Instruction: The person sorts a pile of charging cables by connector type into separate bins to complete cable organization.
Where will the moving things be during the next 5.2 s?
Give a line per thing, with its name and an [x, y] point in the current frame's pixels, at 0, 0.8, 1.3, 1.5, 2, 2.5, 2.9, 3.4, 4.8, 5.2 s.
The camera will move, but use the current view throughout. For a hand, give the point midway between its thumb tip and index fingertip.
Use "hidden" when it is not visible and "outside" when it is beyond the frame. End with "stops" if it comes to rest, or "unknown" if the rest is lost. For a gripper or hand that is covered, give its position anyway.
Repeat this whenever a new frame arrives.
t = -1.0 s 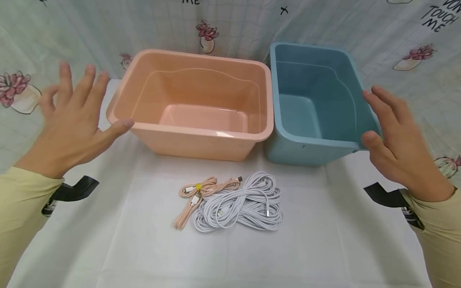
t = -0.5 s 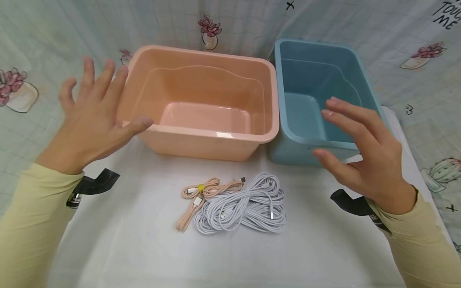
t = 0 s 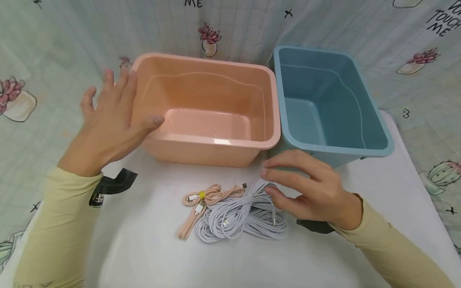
pink coiled cable with dark plug: [225, 195] [225, 195] [217, 195] [218, 194] [219, 194] [217, 194] [218, 193] [221, 192] [224, 166] [218, 130]
left hand: [144, 92] [139, 100] [142, 105] stops
right hand: [263, 184] [220, 187] [215, 194] [218, 193] [220, 193] [211, 195] [215, 195] [217, 197] [218, 178] [216, 143]

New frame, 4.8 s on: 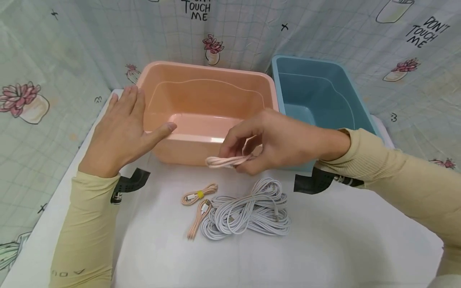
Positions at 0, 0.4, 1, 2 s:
pink coiled cable with dark plug: [232, 161] [226, 128] [216, 100] [203, 93]
right hand: [229, 169] [226, 139] [214, 105] [200, 98]

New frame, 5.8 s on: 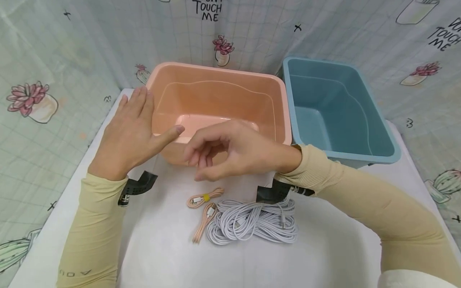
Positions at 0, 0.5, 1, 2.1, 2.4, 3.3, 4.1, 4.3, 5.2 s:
pink coiled cable with yellow tie: [206, 198] [206, 198] [206, 198] [206, 198] [207, 191] [212, 191] stops
right hand: [191, 170] [189, 192] [186, 196] [195, 200] [197, 201] [205, 200] stops

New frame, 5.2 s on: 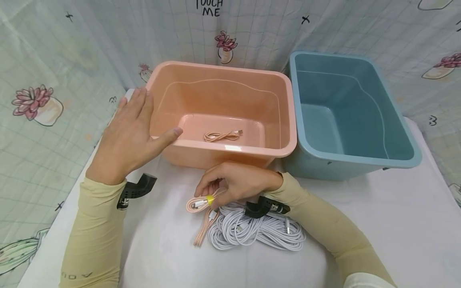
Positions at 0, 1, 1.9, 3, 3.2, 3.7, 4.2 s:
pink coiled cable with yellow tie: [210, 199] [205, 200] [205, 195] [214, 149] [214, 136] [217, 101] [213, 83]
right hand: [203, 206] [195, 206] [195, 201] [203, 153] [204, 140] [208, 102] [204, 84]

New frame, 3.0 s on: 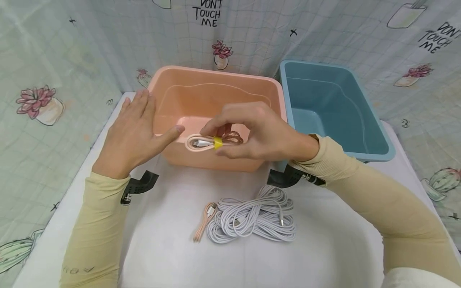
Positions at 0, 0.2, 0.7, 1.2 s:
pink coiled cable with yellow tie: [218, 142] [217, 131] [219, 101] [214, 86]
right hand: [209, 146] [208, 135] [210, 102] [206, 86]

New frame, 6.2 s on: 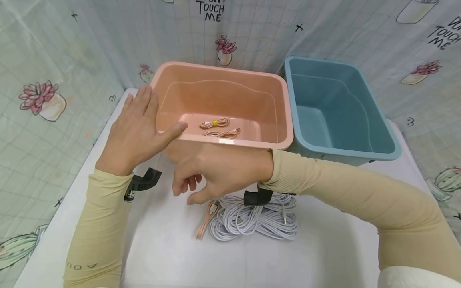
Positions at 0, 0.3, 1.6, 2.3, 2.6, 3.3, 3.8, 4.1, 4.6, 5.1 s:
pink folded cable with white plug: [208, 218] [208, 218] [204, 222] [201, 218] [201, 218] [199, 212] [199, 215] [199, 215] [198, 215] [205, 207]
right hand: [182, 201] [185, 213] [202, 219] [204, 215] [206, 213] [203, 212] [204, 213] [202, 214] [201, 216] [206, 209]

